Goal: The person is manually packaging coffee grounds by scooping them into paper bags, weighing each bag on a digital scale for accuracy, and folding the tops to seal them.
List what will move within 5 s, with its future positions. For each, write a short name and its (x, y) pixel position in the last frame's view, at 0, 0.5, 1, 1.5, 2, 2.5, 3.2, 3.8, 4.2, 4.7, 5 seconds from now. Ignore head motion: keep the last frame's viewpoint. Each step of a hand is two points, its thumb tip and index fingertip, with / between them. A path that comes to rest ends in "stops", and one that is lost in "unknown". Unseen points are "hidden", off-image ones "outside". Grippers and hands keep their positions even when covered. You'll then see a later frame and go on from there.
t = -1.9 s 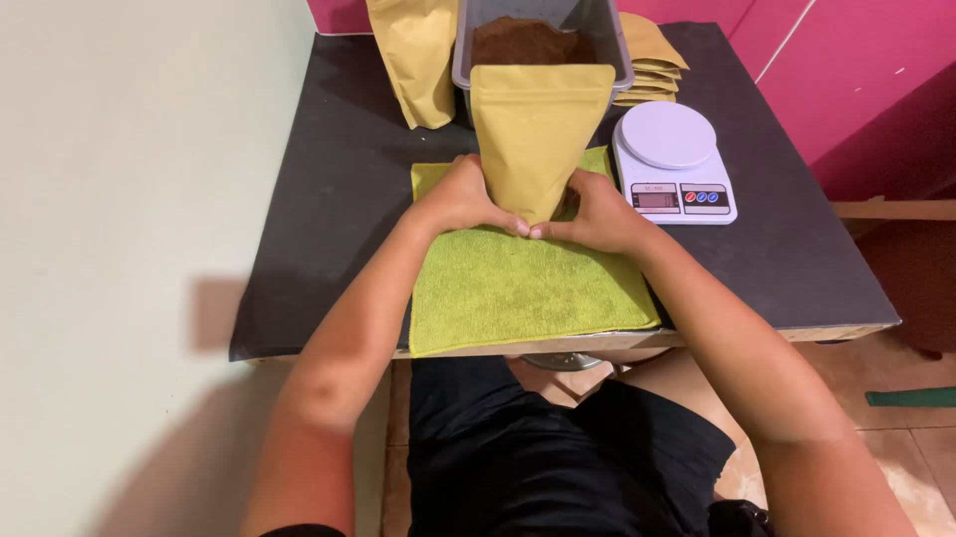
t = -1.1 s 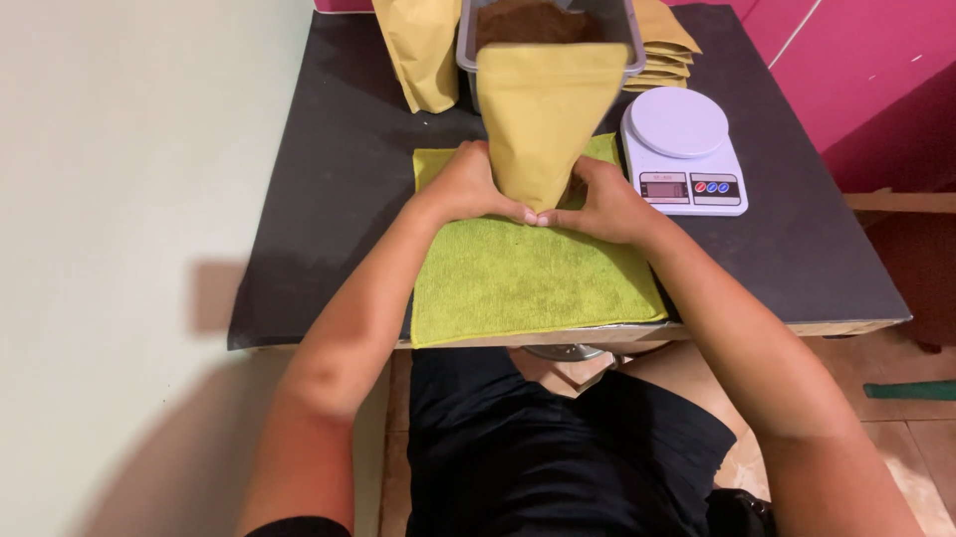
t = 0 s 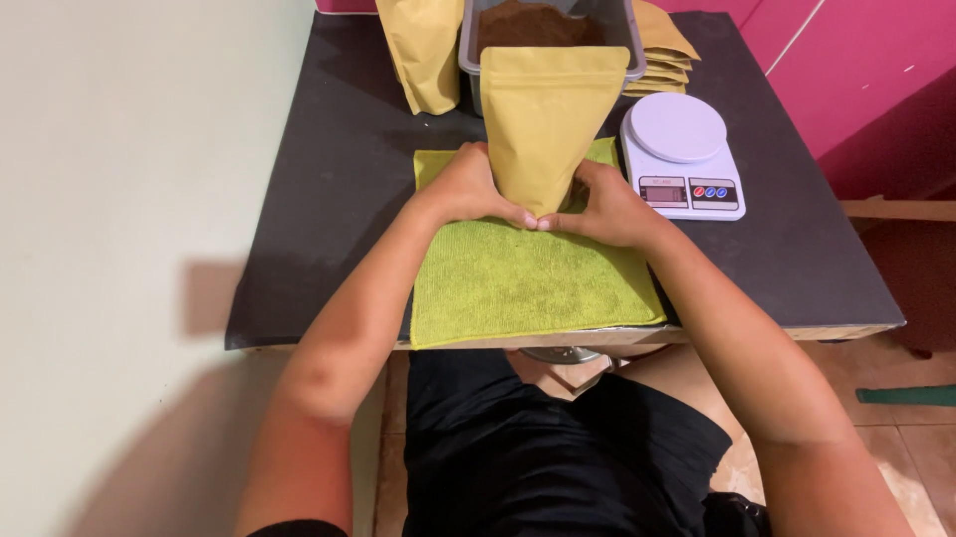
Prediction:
left hand: (537, 233)/(527, 171) (536, 225)/(524, 166) (534, 229)/(524, 165) (534, 221)/(525, 155) (535, 227)/(523, 163) (534, 220)/(525, 159) (531, 226)/(520, 167) (521, 213)/(520, 167) (515, 213)/(517, 173) (513, 214)/(513, 177) (515, 207)/(514, 167)
right hand: (533, 225)/(556, 193) (537, 216)/(562, 182) (533, 221)/(557, 189) (532, 208)/(559, 176) (531, 217)/(555, 189) (531, 209)/(558, 177) (533, 216)/(558, 186) (534, 211)/(559, 183) (531, 214)/(557, 189) (533, 218)/(560, 193) (527, 199)/(555, 170)

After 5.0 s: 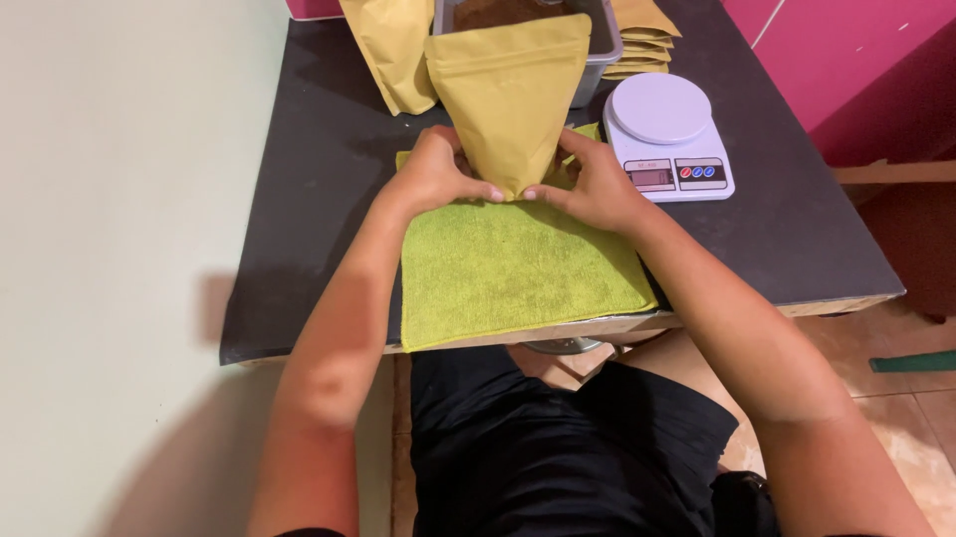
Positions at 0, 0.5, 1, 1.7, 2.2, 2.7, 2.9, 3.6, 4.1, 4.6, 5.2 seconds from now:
filled kraft paper pouch: (509, 104) (523, 112) (537, 93) (546, 83) (537, 101) (518, 112) (517, 102) (517, 105) (521, 110) (530, 114) (520, 116)
left hand: (500, 201)/(497, 161) (499, 210)/(499, 166) (508, 203)/(503, 164) (517, 193)/(502, 136) (510, 214)/(492, 176) (504, 200)/(497, 155) (501, 192)/(497, 151) (505, 199)/(499, 151) (505, 202)/(495, 168) (503, 210)/(499, 162) (502, 213)/(489, 166)
right hand: (511, 192)/(537, 161) (517, 211)/(542, 180) (525, 197)/(549, 169) (540, 190)/(563, 151) (523, 210)/(538, 173) (514, 203)/(541, 167) (511, 192)/(540, 158) (517, 197)/(543, 164) (520, 205)/(543, 173) (517, 203)/(536, 171) (512, 208)/(538, 179)

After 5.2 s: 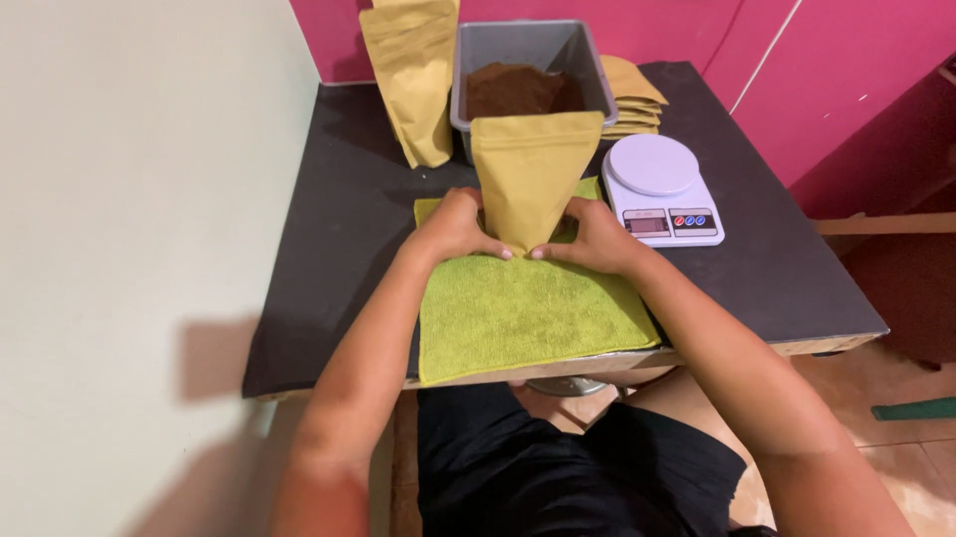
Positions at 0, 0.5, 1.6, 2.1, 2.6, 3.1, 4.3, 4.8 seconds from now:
filled kraft paper pouch: (532, 178) (534, 175) (525, 169) (526, 174) (526, 159) (526, 177) (510, 195) (525, 182)
left hand: (515, 263)/(503, 220) (514, 254)/(506, 217) (513, 255)/(500, 223) (517, 260)/(503, 217) (513, 245)/(502, 223) (511, 260)/(504, 225) (516, 259)/(487, 209) (508, 254)/(493, 224)

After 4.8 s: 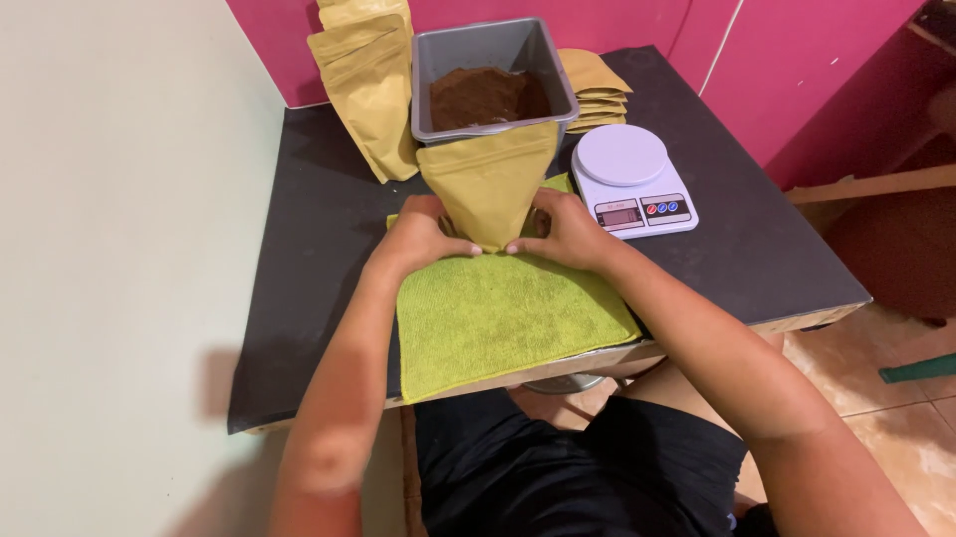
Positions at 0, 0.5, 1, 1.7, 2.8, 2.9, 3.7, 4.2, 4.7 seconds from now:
left hand: (481, 257)/(464, 229) (480, 241)/(470, 210) (472, 255)/(466, 223) (462, 250)/(459, 245) (466, 248)/(460, 240) (465, 240)/(460, 232) (462, 239)/(459, 231) (461, 220)/(461, 212) (461, 227)/(459, 215)
right hand: (501, 252)/(519, 217) (496, 240)/(518, 207) (502, 259)/(531, 230) (504, 257)/(528, 230) (501, 259)/(530, 233) (499, 258)/(530, 231) (499, 255)/(528, 231) (494, 242)/(520, 214) (491, 241)/(529, 219)

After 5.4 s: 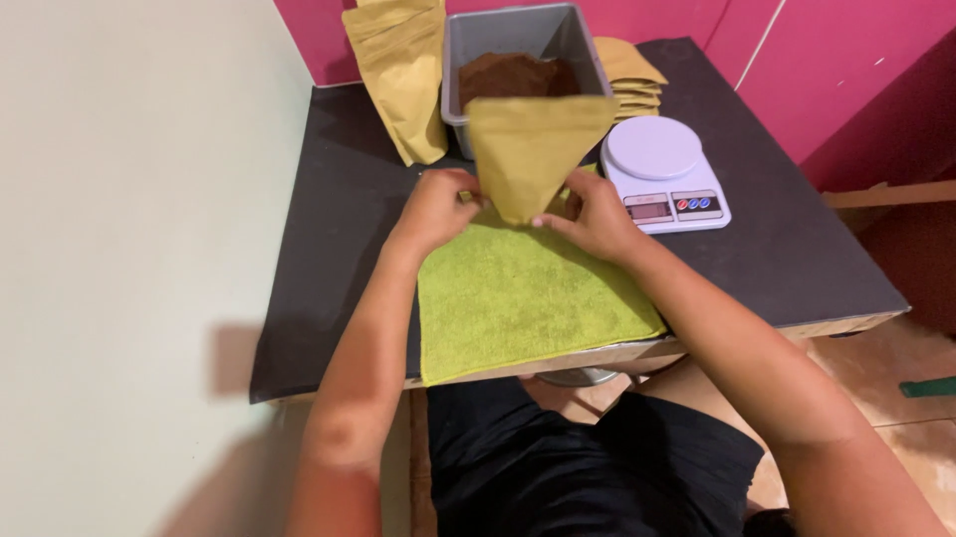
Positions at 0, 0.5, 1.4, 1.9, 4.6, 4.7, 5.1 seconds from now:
filled kraft paper pouch: (532, 154) (519, 155) (519, 148) (322, 77) (306, 26) stops
empty kraft paper pouch: (627, 61) (627, 61) (627, 61) (627, 61) outside outside (580, 26)
left hand: (481, 200)/(486, 200) (489, 226)/(485, 227) (513, 218)/(498, 169) (346, 141)/(336, 111) unknown
right hand: (525, 224)/(551, 199) (527, 239)/(552, 218) (543, 220)/(554, 197) (532, 259)/(511, 221) outside outside (659, 69)/(658, 63)

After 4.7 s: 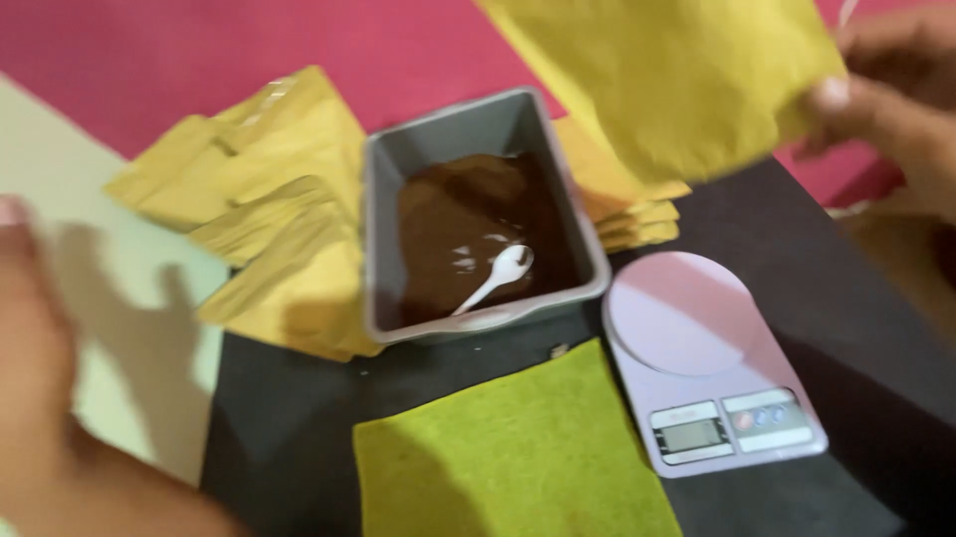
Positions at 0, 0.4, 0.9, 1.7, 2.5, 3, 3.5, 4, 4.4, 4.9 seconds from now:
empty kraft paper pouch: (672, 67) (353, 301) outside (385, 402) (487, 256) (395, 349) (437, 401) (489, 474) (465, 431) (426, 431)
left hand: (13, 220)/(36, 204) (353, 278)/(252, 147) outside (84, 404)/(119, 260) (368, 234)/(370, 237) (272, 360)/(290, 336) (316, 366)/(318, 364) (378, 426)/(369, 426) (439, 429)/(416, 337) (419, 393)/(360, 330)
right hand: (820, 93)/(820, 53) (643, 331)/(639, 300) (519, 403)/(568, 327) (551, 394)/(592, 240) (597, 257)/(611, 257) (529, 371)/(543, 359) (603, 401)/(467, 405) outside/(468, 399) (503, 515)/(464, 372) outside/(453, 431)

